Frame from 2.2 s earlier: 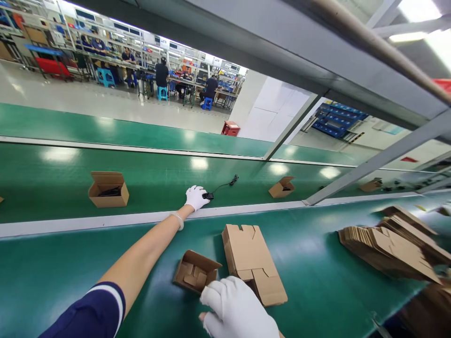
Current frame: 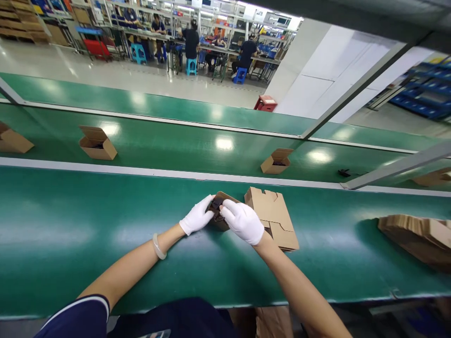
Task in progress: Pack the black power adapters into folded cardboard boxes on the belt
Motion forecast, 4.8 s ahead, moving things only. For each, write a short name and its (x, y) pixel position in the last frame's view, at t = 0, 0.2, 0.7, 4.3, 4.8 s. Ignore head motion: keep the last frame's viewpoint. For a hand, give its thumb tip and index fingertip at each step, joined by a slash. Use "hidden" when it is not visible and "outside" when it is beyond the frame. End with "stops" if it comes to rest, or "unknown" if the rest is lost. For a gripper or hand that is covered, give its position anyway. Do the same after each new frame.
black power adapter: (217, 206) (216, 210) (213, 210) (51, 135) (51, 135)
small cardboard box: (223, 212) (227, 211) (226, 213) (56, 137) (56, 137)

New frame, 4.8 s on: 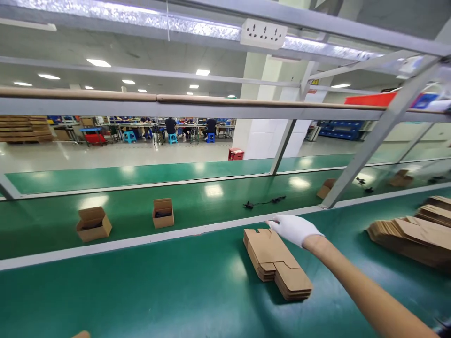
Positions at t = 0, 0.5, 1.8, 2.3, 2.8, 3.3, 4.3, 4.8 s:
black power adapter: (249, 206) (249, 206) (249, 206) (249, 206) (249, 206) (249, 206) (249, 206) (155, 207)
small cardboard box: (278, 257) (281, 250) (205, 262) (207, 247) (207, 253) (217, 262) (220, 236) (218, 236)
right hand: (270, 220)/(275, 229) (278, 223)/(281, 228) (206, 250)/(205, 248) (215, 241)/(204, 233) unknown

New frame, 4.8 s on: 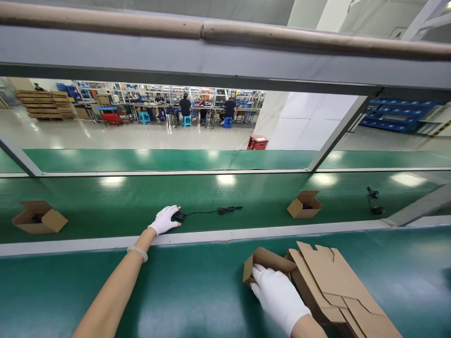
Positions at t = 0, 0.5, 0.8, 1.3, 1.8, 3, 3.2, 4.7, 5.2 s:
black power adapter: (178, 217) hidden hidden hidden outside (272, 279) (255, 278) (58, 256) (58, 256)
small cardboard box: (265, 267) (283, 300) (283, 300) (283, 300) (283, 300) (268, 269) (251, 271) (68, 247) (68, 247)
left hand: (178, 222)/(179, 212) (178, 211)/(173, 200) (158, 222)/(174, 210) (200, 270)/(200, 249) (238, 261)/(230, 236) (240, 267)/(237, 248) (222, 253)/(222, 241) unknown
right hand: (258, 279)/(250, 274) (223, 276)/(217, 255) (157, 312)/(161, 267) (225, 275)/(216, 253) (268, 260)/(260, 250) (242, 272)/(248, 273) (272, 275)/(262, 272) unknown

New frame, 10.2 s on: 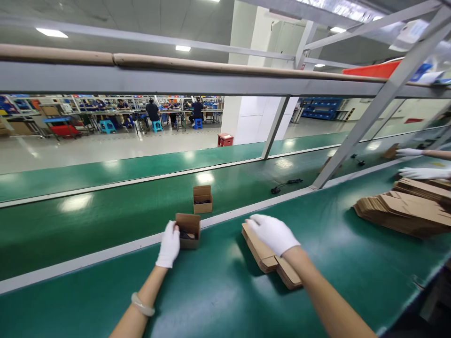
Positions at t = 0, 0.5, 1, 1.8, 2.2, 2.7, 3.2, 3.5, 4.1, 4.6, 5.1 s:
black power adapter: (187, 235) outside outside outside outside outside outside outside hidden hidden hidden
small cardboard box: (187, 231) (12, 256) stops
black power adapter: (276, 190) (276, 190) (276, 190) (276, 190) (276, 190) (276, 190) (276, 190) (276, 190) (276, 190) (180, 194) (142, 223)
small cardboard box: (273, 253) (279, 252) (237, 257) (213, 284) (212, 265) (215, 278) (223, 295) (201, 249) (234, 240) stops
left hand: (176, 226)/(177, 220) (130, 215)/(118, 214) (240, 284)/(218, 231) (210, 265)/(199, 228) (207, 266)/(201, 235) (214, 279)/(209, 262) (218, 293)/(215, 270) (199, 251)/(191, 234) (205, 216)/(200, 208) (179, 195)/(182, 191) (136, 214)/(153, 204)
right hand: (249, 223)/(251, 230) (272, 220)/(275, 224) (244, 221)/(237, 228) (211, 254)/(214, 255) (235, 225)/(225, 218) (219, 250)/(210, 242) (217, 275)/(217, 270) (226, 233)/(222, 243) (241, 251)/(232, 252) (213, 247)/(208, 233) (169, 296)/(172, 285)

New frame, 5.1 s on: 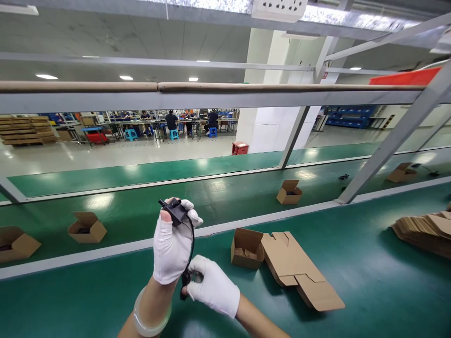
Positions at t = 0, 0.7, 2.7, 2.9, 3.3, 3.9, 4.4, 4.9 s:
black power adapter: (176, 212) (232, 247) hidden hidden (169, 219) (129, 228) stops
small cardboard box: (247, 249) (247, 249) (245, 250) (243, 252) (169, 219) (130, 228) stops
small cardboard box: (300, 269) (300, 269) (300, 269) (300, 269) (296, 265) (277, 263) (226, 258) (225, 265)
left hand: (166, 208)/(178, 201) (229, 247)/(228, 232) (231, 247)/(231, 238) (225, 242)/(226, 236) (160, 214)/(161, 211) (200, 231)/(187, 214) (224, 252)/(218, 229) (226, 259)/(215, 226)
right hand: (185, 291)/(188, 281) (235, 242)/(238, 243) unknown

